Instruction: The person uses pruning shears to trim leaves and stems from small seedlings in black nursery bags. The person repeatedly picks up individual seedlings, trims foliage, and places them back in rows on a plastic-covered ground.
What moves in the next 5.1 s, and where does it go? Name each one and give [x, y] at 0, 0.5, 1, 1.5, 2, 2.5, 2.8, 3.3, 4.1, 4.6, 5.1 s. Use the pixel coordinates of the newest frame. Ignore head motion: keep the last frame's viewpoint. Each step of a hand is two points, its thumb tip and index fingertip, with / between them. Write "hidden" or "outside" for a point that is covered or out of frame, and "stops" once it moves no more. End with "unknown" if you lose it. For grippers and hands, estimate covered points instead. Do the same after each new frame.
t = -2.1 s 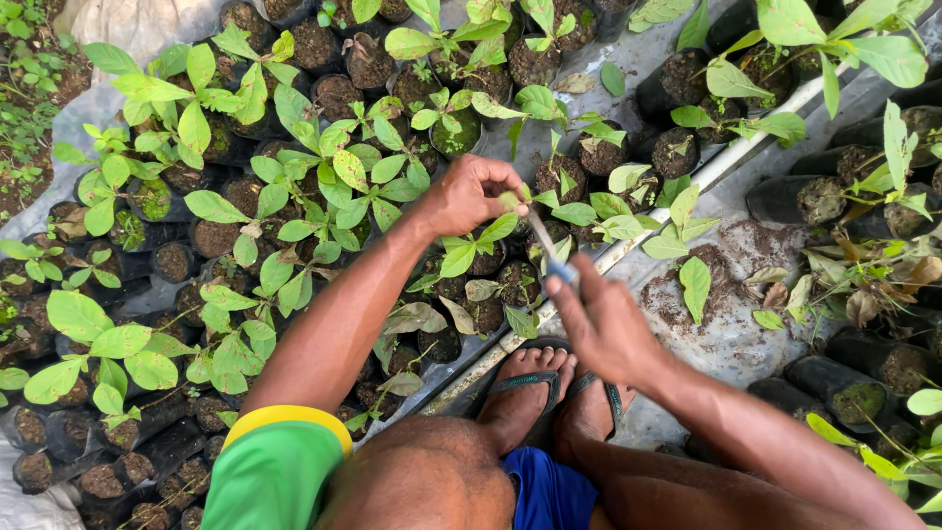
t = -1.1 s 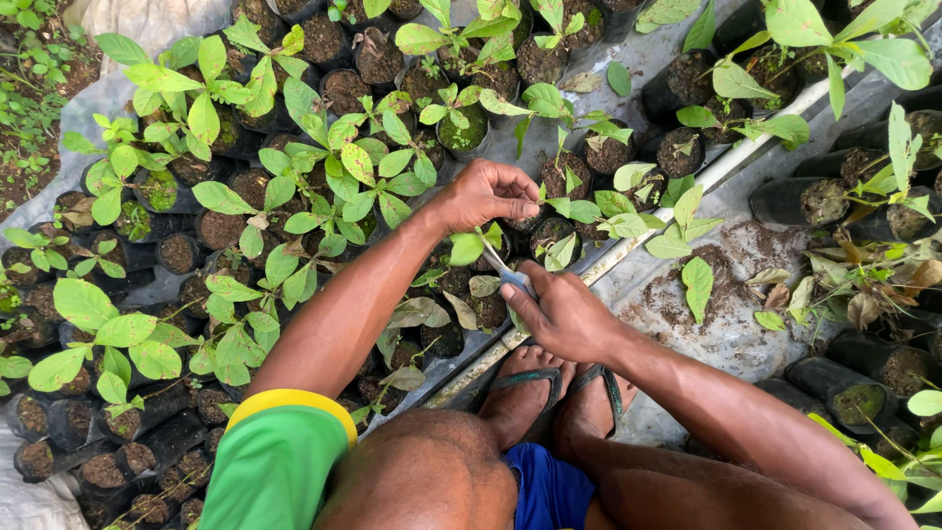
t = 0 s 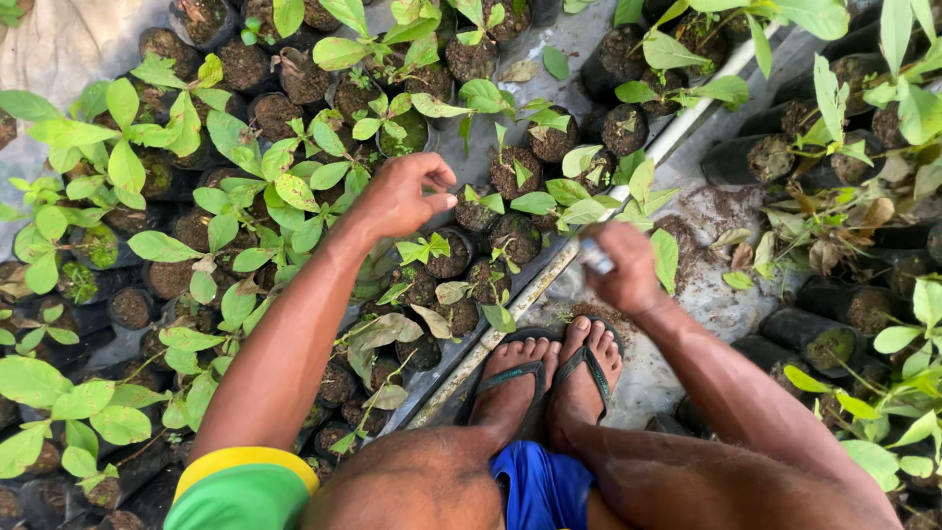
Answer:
pruning shears with blue-grey handles: [595, 256] [592, 215] [632, 179] [620, 174] [607, 165] [595, 229] [575, 222] [555, 210] [723, 255] [716, 262] [718, 253]
loose broad green leaf: [665, 258] [665, 258] [665, 258] [665, 258] [665, 258] [665, 258] [665, 258] [665, 258] [665, 258] [665, 253] [667, 174]
left hand: [453, 202]/[450, 185] [474, 180]/[469, 167] [513, 148]/[513, 137] [525, 201]/[529, 204] [521, 201]/[529, 199] [548, 95]/[542, 77] [494, 95]/[490, 93] [499, 110]/[502, 103] [705, 200]/[709, 167] [620, 280]/[656, 274] [671, 232]/[664, 221]
right hand: [587, 245]/[585, 236] [585, 209]/[591, 207] [606, 179]/[621, 178] [604, 181]/[618, 182] [600, 169]/[609, 174] [574, 216]/[586, 210] [562, 218]/[573, 212] [568, 219]/[571, 203] [707, 251]/[741, 258] [691, 268]/[736, 273] [682, 273]/[722, 273]

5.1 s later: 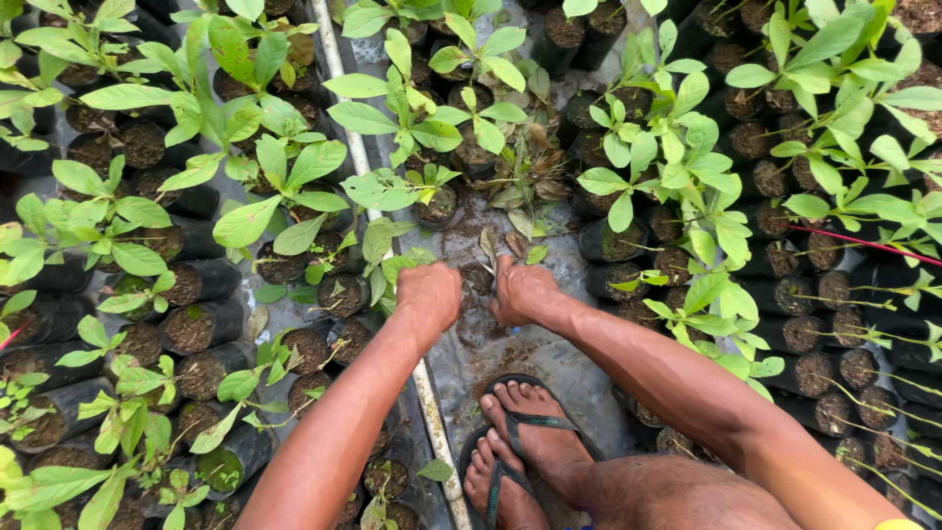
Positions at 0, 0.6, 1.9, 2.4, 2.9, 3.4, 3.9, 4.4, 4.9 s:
pruning shears with blue-grey handles: [495, 265] [529, 245] [509, 306] [455, 321] [490, 334] [505, 327] [483, 357] [517, 263] [518, 320]
left hand: [452, 294]/[443, 288] [477, 278]/[466, 268] [473, 347]/[463, 314] [497, 519]/[499, 506] outside [474, 461]/[474, 468] [466, 479]/[460, 461] [478, 356]/[460, 310] [192, 503]/[183, 499]
right hand: [491, 303]/[514, 270] [521, 264]/[539, 243] [510, 337]/[505, 293] [468, 345]/[448, 308] [496, 353]/[498, 336] [512, 350]/[507, 329] [492, 374]/[485, 346] [515, 287]/[516, 281] [531, 329]/[517, 311]

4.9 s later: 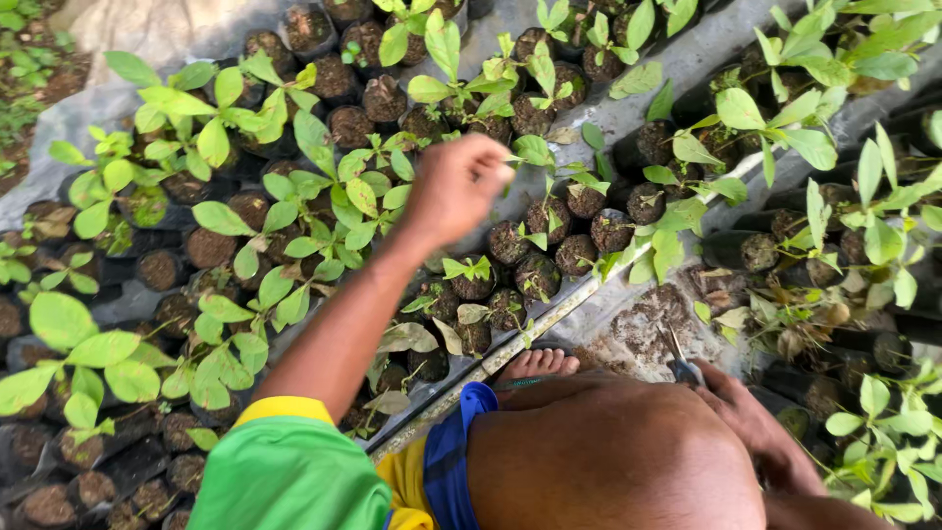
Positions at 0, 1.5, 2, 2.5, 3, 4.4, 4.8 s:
pruning shears with blue-grey handles: [683, 368] [608, 117] [600, 94] [607, 119] [591, 138] [582, 128] [579, 123]
left hand: [516, 176]/[512, 166] [548, 111]/[533, 78] [561, 141]/[531, 102] [563, 159]/[556, 154] [552, 123]/[543, 99] [561, 97]/[554, 96] [562, 99]/[557, 96]
right hand: [689, 384]/[684, 362] [603, 130]/[617, 141] [591, 115]/[602, 108] [598, 129]/[600, 134] [589, 150]/[598, 152] [576, 138]/[587, 144] [571, 132]/[577, 152]

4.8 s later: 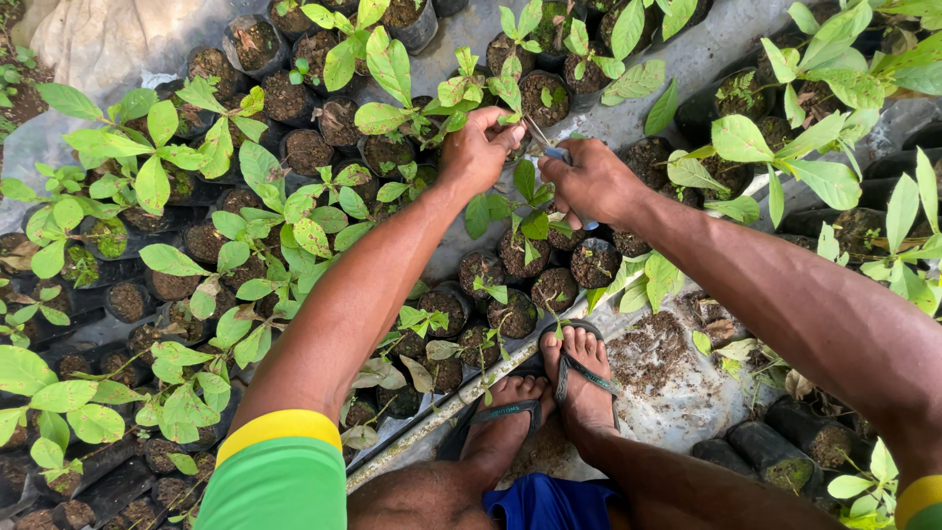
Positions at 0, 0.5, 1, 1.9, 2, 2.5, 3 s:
pruning shears with blue-grey handles: [552, 152] [562, 140] [559, 156] [569, 157] [572, 156] [583, 161] [576, 157]
small green seedling leaf: [508, 93] [504, 99] [513, 94] [534, 102] [532, 96] [519, 165] [502, 134]
left hand: [534, 122]/[530, 116] [533, 132]/[515, 105] [536, 129]/[526, 107] [533, 142]/[527, 109] [532, 128]/[527, 101] [520, 171]/[512, 166] [525, 129]/[519, 121]
right hand: [542, 162]/[550, 182] [552, 156]/[558, 172] [552, 169]/[567, 158] [560, 171]/[571, 166] [561, 170]/[572, 165] [579, 175]/[587, 170] [568, 175]/[582, 170]

